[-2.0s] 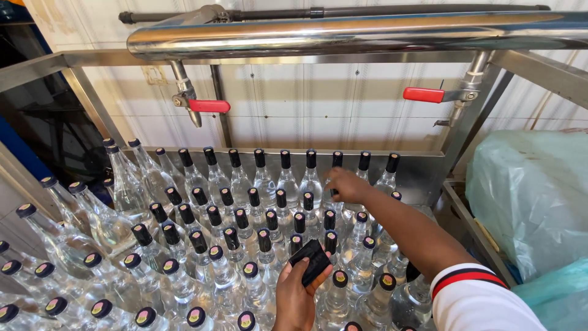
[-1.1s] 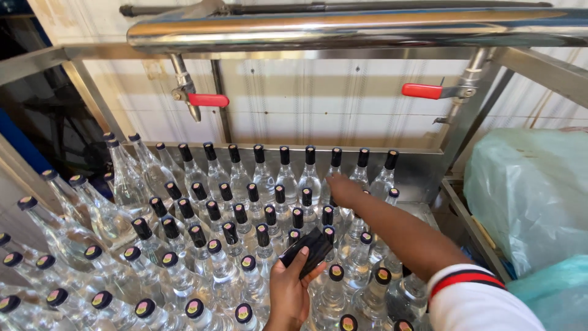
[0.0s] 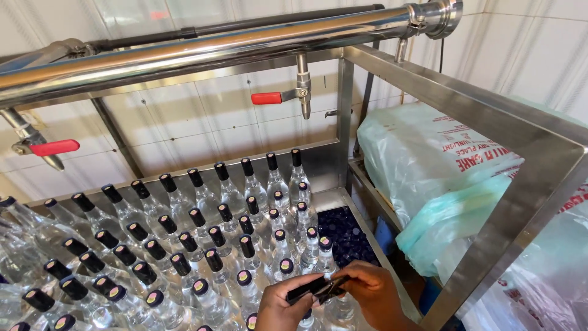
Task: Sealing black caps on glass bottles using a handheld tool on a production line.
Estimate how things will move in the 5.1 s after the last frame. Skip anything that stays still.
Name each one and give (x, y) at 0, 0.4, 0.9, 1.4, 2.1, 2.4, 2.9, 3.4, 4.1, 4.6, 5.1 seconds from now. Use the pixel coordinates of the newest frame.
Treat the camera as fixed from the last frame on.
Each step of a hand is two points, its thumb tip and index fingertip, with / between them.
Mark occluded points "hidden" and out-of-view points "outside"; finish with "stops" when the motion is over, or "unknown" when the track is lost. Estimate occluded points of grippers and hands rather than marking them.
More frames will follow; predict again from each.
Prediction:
stack of black shrink sleeves: (307, 290) (300, 291) (265, 275) (238, 273) (230, 279) (228, 281) (230, 283) (231, 285) (235, 284) (237, 281) (230, 275)
black shrink sleeve: (333, 288) (323, 276) (310, 253) (288, 226) (283, 227) (287, 228) (280, 231) (279, 234) (281, 243) stops
left hand: (312, 294)/(323, 275) (301, 293)/(309, 273) (277, 279)/(274, 257) (234, 273)/(239, 263) (226, 281)/(233, 265) (224, 283)/(230, 268) (226, 285)/(232, 270) (228, 285)/(233, 270) (231, 283)/(235, 272) (239, 279)/(239, 270) (243, 275)/(243, 263)
right hand: (340, 282)/(333, 276) (334, 277)/(338, 277) (331, 243)/(328, 257) (292, 225)/(288, 221) (288, 224)/(282, 219) (294, 222)/(287, 219) (277, 240)/(262, 233) (287, 243)/(265, 233) (286, 250)/(276, 250) (281, 246)/(260, 237) (251, 247)/(249, 255)

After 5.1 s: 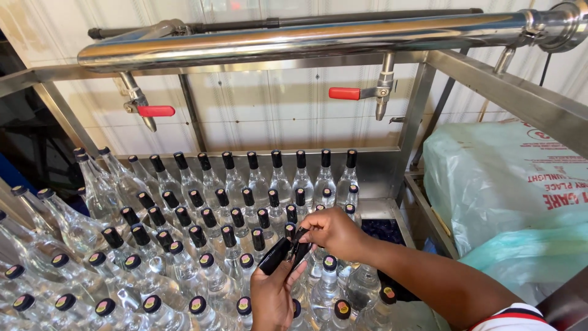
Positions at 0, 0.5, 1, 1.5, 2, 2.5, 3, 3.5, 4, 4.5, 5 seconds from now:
stack of black shrink sleeves: (277, 256) (267, 255) (276, 260) (277, 263) (278, 266) (278, 262) (270, 260) (271, 261) (277, 265) (276, 271) (274, 279)
black shrink sleeve: (300, 245) (295, 243) (331, 203) (321, 204) (319, 211) (321, 214) stops
black shrink sleeve: hidden hidden hidden hidden hidden hidden (294, 243) (295, 252) (336, 188) (326, 185) (327, 191)
left hand: (289, 258)/(289, 248) (279, 254)/(276, 242) (273, 257)/(279, 249) (276, 262)/(282, 252) (278, 266)/(283, 255) (281, 262)/(279, 258) (284, 261)/(282, 252) (282, 259)/(279, 246) (275, 262)/(280, 256) (275, 272)/(278, 259) (275, 278)/(276, 267)
right hand: (303, 234)/(299, 241) (311, 235)/(303, 242) (338, 201)/(333, 199) (313, 198)/(308, 187) (317, 221)/(321, 211) (311, 211)/(301, 198) (297, 242)/(299, 246) (307, 257)/(298, 251) (344, 185)/(344, 192) (322, 174)/(321, 169) (324, 197)/(326, 192)

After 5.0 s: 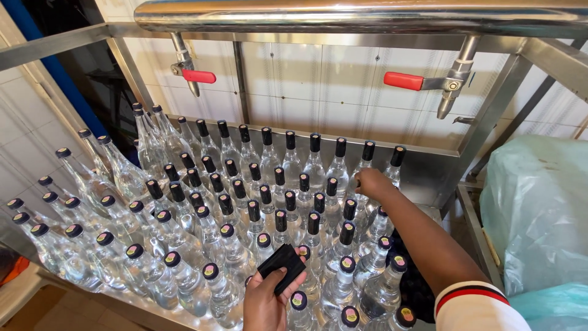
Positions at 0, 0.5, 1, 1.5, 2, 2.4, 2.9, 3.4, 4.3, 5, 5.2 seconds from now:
stack of black shrink sleeves: (282, 267) (283, 267) (322, 271) (352, 295) (333, 261) (321, 260) (312, 260) (313, 261) (317, 262) stops
black shrink sleeve: hidden hidden hidden (380, 303) (421, 240) (391, 241) (387, 241) (386, 239) (382, 247) (387, 235) (384, 238)
left hand: (282, 267)/(287, 254) (283, 266)/(285, 258) (326, 272)/(322, 264) (361, 301)/(372, 286) (339, 261)/(342, 251) (325, 259)/(330, 250) (319, 259)/(322, 248) (319, 261)/(323, 248) (325, 262)/(330, 249) stops
right hand: (355, 192)/(359, 187) (361, 199)/(348, 188) (353, 290)/(355, 258) (382, 301)/(400, 313) (434, 250)/(436, 241) (401, 246)/(398, 236) (395, 241)/(392, 234) (385, 253)/(386, 218) (372, 261)/(376, 241) (380, 245)/(392, 244) (380, 253)/(383, 232)

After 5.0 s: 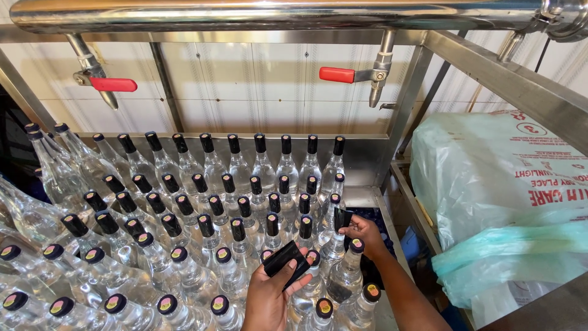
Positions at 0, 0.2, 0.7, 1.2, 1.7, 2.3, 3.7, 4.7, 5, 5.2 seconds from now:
stack of black shrink sleeves: (286, 262) (285, 261) (286, 263) (291, 261) (295, 260) (283, 255) (273, 258) stops
black shrink sleeve: hidden hidden hidden hidden (319, 255) (329, 237) (329, 202) (335, 201) stops
black shrink sleeve: hidden hidden hidden hidden hidden hidden hidden (294, 247) (289, 253) (308, 232)
left hand: (292, 259)/(295, 248) (292, 260)/(294, 247) (292, 260)/(294, 247) (300, 260)/(296, 249) (304, 264)/(307, 250) (290, 263)/(288, 241) (277, 260)/(276, 254) (281, 260)/(280, 246) (278, 259)/(278, 245) (277, 259)/(274, 245)
right hand: (337, 230)/(348, 227) (338, 238)/(337, 217) (341, 236)/(340, 218) (361, 211)/(358, 207) (329, 250)/(324, 254) (345, 226)/(336, 227) (326, 209)/(330, 195) (295, 240)/(289, 242) (301, 249)/(297, 239) (325, 213)/(317, 222)

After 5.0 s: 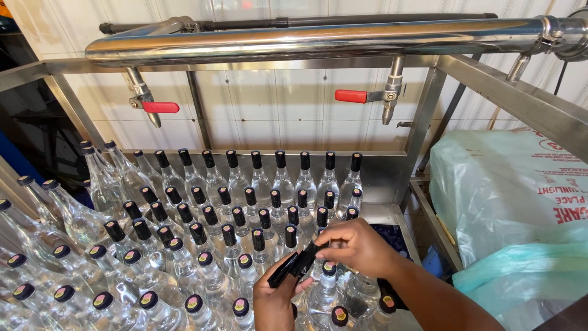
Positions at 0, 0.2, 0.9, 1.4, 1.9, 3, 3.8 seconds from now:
stack of black shrink sleeves: (284, 269) (287, 267) (283, 271) (288, 274) (283, 282) (294, 286) (338, 302)
black shrink sleeve: (305, 259) (324, 241) (358, 189) (354, 191) (354, 195) (352, 196) (354, 200)
left hand: (295, 266)/(295, 254) (294, 267)/(292, 254) (289, 269)/(286, 259) (295, 273)/(288, 262) (290, 280)/(283, 273) (301, 282)/(294, 275) (360, 311)/(358, 304)
right hand: (317, 257)/(314, 247) (341, 224)/(333, 233) (361, 183)/(358, 181) (357, 196)/(348, 191) (348, 201)/(361, 184) (349, 203)/(352, 194) (362, 316)/(368, 301)

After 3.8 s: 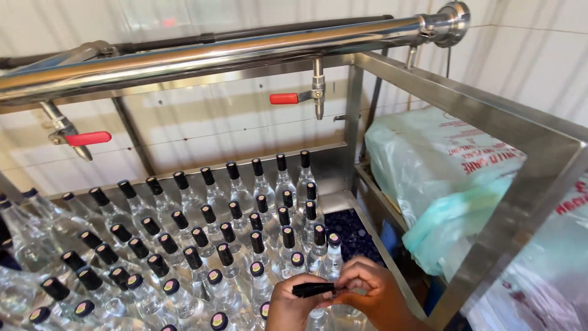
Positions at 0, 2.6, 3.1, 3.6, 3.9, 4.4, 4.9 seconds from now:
stack of black shrink sleeves: (311, 289) hidden hidden outside (277, 297) (281, 291) (305, 285)
black shrink sleeve: hidden (353, 275) (349, 279) (347, 270) (351, 278) (349, 280) (366, 280)
right hand: (334, 294)/(337, 279) (354, 270)/(348, 264) (357, 289)/(342, 283) (343, 289)/(344, 263) (352, 297)/(332, 268) (336, 297)/(335, 244) (347, 293)/(356, 264)

